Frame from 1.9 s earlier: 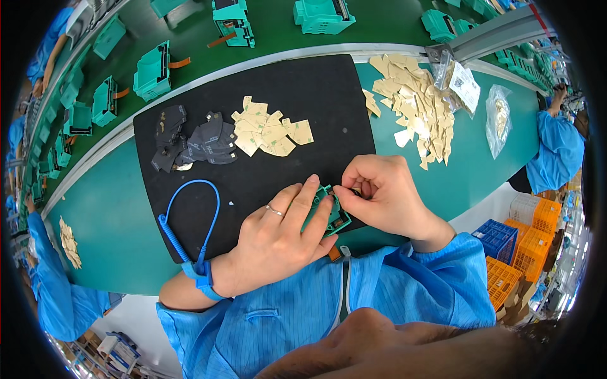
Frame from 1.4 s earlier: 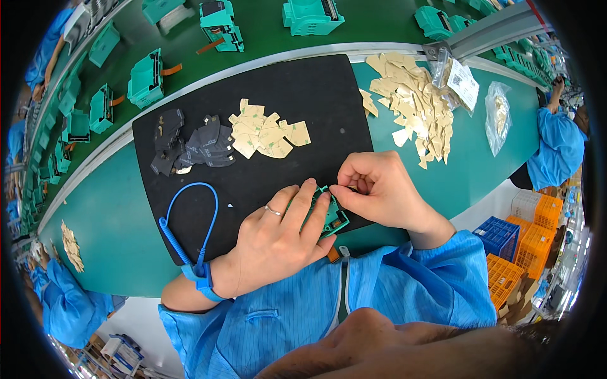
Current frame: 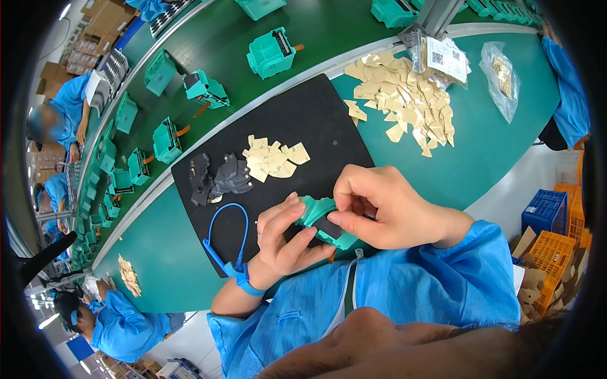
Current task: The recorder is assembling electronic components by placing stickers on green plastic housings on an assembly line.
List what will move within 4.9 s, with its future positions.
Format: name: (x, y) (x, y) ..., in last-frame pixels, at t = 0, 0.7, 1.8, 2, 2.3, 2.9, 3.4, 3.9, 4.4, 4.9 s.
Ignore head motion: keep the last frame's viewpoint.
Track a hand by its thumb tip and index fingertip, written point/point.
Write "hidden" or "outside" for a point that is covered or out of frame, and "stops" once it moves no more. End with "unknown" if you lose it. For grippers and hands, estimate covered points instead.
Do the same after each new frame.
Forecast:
green plastic housing: (325, 223) (327, 221) (311, 188) (301, 26) (270, 44) stops
black antenna sticker: (328, 226) (332, 223) (307, 187) (296, 17) (257, 31) stops
black antenna sticker: hidden hidden hidden hidden hidden (311, 143) (306, 169) (318, 183) hidden hidden
left hand: (337, 237)/(316, 224) (340, 247)/(320, 225) (334, 224)/(299, 199) (324, 210)/(290, 181) (326, 205)/(318, 182) (312, 180)/(310, 168) (310, 178)/(309, 172) (315, 185)/(315, 181) (323, 184)/(323, 180) (320, 183)/(319, 181)
right hand: (335, 220)/(348, 208) (342, 216)/(354, 207) (330, 200)/(308, 149) (308, 44)/(310, 12) (306, 23)/(316, 5) (320, 153)/(321, 139) (322, 177)/(314, 173) (326, 178)/(322, 174) (334, 181)/(327, 180) (333, 181)/(329, 180)

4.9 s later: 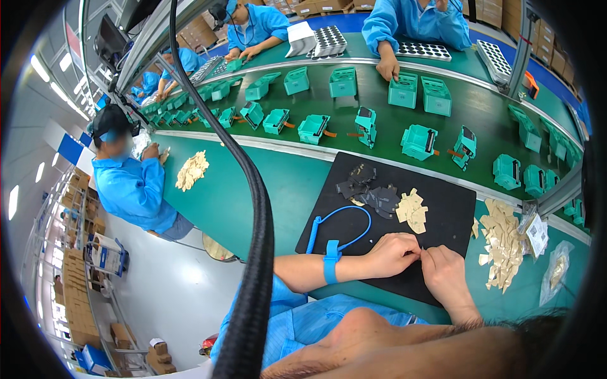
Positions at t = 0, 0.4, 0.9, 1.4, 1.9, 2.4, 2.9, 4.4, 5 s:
green plastic housing: (534, 180) (534, 180) (534, 180) (534, 180) (534, 180) (534, 180) (534, 180) (517, 174) (439, 264)
black antenna sticker: hidden hidden (421, 248) (427, 249) (421, 254) (418, 264) (420, 266) (521, 149) (447, 224)
left hand: (414, 257)/(416, 255) (415, 260)/(416, 257) (412, 251)/(416, 245) (416, 251)/(421, 247) (415, 262)/(418, 254) (415, 269)/(418, 263) (417, 271)/(421, 265) (418, 245)/(434, 230) (418, 274)/(434, 255)
right hand: (427, 262)/(428, 259) (423, 260)/(427, 260) (495, 234)/(497, 233) (429, 255)/(436, 253) (422, 260)/(428, 255) (423, 267)/(426, 261) (425, 270)/(429, 265) (513, 186)/(521, 160) (444, 270)/(461, 225)

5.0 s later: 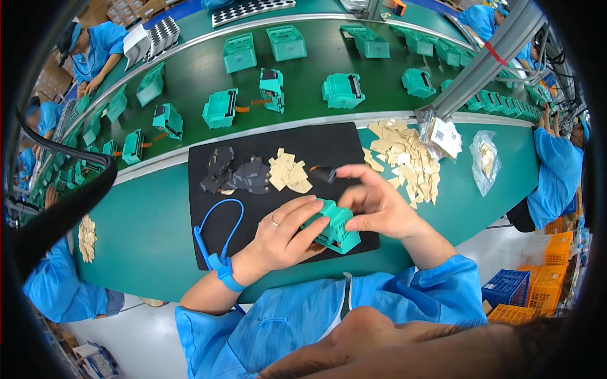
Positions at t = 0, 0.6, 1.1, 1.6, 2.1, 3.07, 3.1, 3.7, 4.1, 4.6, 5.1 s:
green plastic housing: (333, 226) (326, 225) (330, 222) (331, 220) (332, 219) (344, 217) (344, 217) (346, 212) (348, 208) (355, 186) (333, 82)
black antenna sticker: (323, 173) (341, 209) (351, 204) (354, 203) (354, 205) (354, 210) (353, 210) (356, 210) (351, 210) (347, 189) hidden
left hand: (323, 237)/(325, 214) (326, 251)/(324, 216) (328, 249)/(329, 216) (327, 248)/(331, 215) (327, 249)/(331, 214) (334, 248)/(325, 221) (334, 248)/(326, 221) unknown
right hand: (347, 223)/(341, 167) (342, 207)/(357, 209) (345, 208)/(359, 209) (345, 208)/(357, 207) (345, 205)/(357, 203) (351, 216)/(360, 214) (351, 216)/(360, 214) (351, 218)/(362, 215) (350, 219)/(359, 207) (346, 218)/(340, 174) (330, 115)/(328, 93)

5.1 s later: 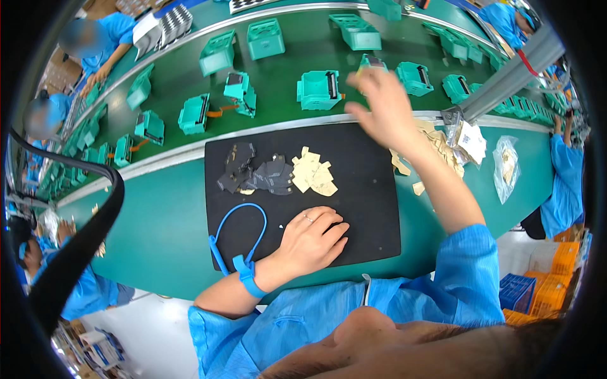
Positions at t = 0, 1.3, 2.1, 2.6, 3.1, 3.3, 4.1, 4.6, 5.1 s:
green plastic housing: (456, 88) (456, 88) (456, 88) (456, 88) (456, 88) (456, 88) (442, 92) (369, 202) (369, 227)
black antenna sticker: hidden hidden (362, 205) (365, 199) (368, 202) (367, 204) (345, 212) (318, 203) (372, 223)
left hand: (342, 240)/(345, 228) (334, 212)/(335, 211) (354, 208)/(356, 202) (353, 206)/(354, 199) (364, 216)/(363, 212) (365, 218)/(363, 215) (345, 222)/(340, 218) (321, 211)/(315, 208) (356, 218)/(356, 178)
right hand: (355, 111)/(355, 87) (349, 214)/(349, 206) (419, 169)/(421, 171) (368, 207)/(376, 200) (373, 211)/(373, 209) (375, 208)/(376, 208) (434, 101)/(439, 98) (385, 175)/(375, 179) (387, 202)/(384, 193)

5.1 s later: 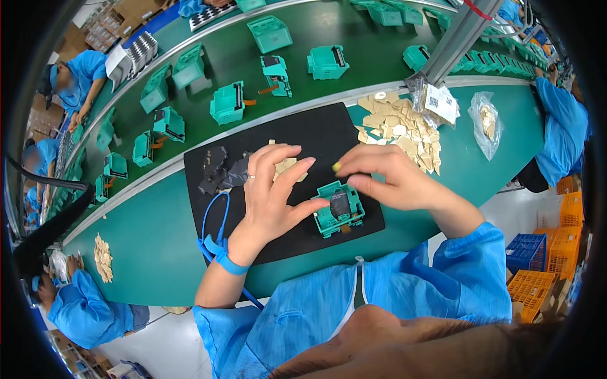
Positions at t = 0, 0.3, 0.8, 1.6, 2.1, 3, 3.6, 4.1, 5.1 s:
green plastic housing: (338, 208) (340, 206) (346, 206) (347, 205) (348, 203) (348, 200) (348, 194) (351, 195) (355, 192)
black antenna sticker: (340, 204) (357, 187) (368, 186) (367, 185) (369, 180) (366, 178) (365, 177) (368, 181) (371, 173)
left hand: (324, 202)/(308, 159) (335, 217)/(336, 183) (344, 227)/(340, 198) (345, 226)/(344, 195) (345, 225)/(342, 196) (345, 223)/(344, 193) (340, 219)/(345, 186) (351, 230)/(336, 199) (352, 233)/(338, 197)
right hand: (352, 178)/(348, 170) (359, 186)/(365, 181) (358, 187)/(367, 187) (358, 189)/(366, 188) (359, 186)/(369, 186) (357, 187)/(368, 185) (364, 183)/(365, 184) (360, 196)/(367, 179) (361, 194)/(371, 181)

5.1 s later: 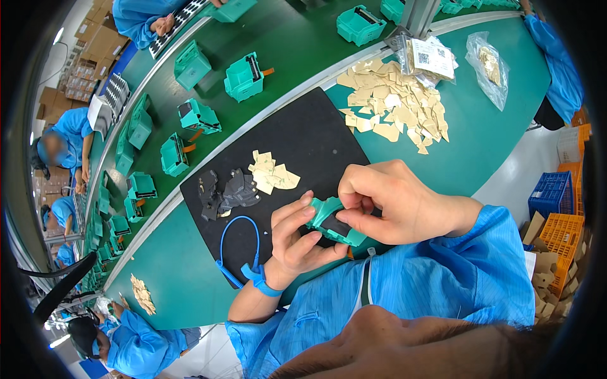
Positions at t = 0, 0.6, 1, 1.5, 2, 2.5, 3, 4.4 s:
green plastic housing: (337, 222) (339, 216) (307, 126) (250, 76) stops
black antenna sticker: (336, 225) (336, 216) (304, 109) (237, 63) stops
pile of beige-backed stickers: (270, 173) (270, 173) (270, 173) (270, 173) (270, 173) (270, 164) (290, 157) (302, 150)
left hand: (354, 247)/(321, 229) (351, 237)/(326, 224) (333, 206)/(301, 178) (316, 202)/(302, 181) (316, 199)/(298, 179) (320, 192)/(291, 164) (359, 192)/(332, 145) (310, 153)/(306, 143)
right hand: (348, 217)/(355, 202) (346, 194)/(350, 174) (321, 139)/(304, 91) (295, 126)/(287, 107) (299, 167)/(297, 152) (303, 156)/(298, 144) (311, 127)/(303, 121) (319, 150)/(320, 145)

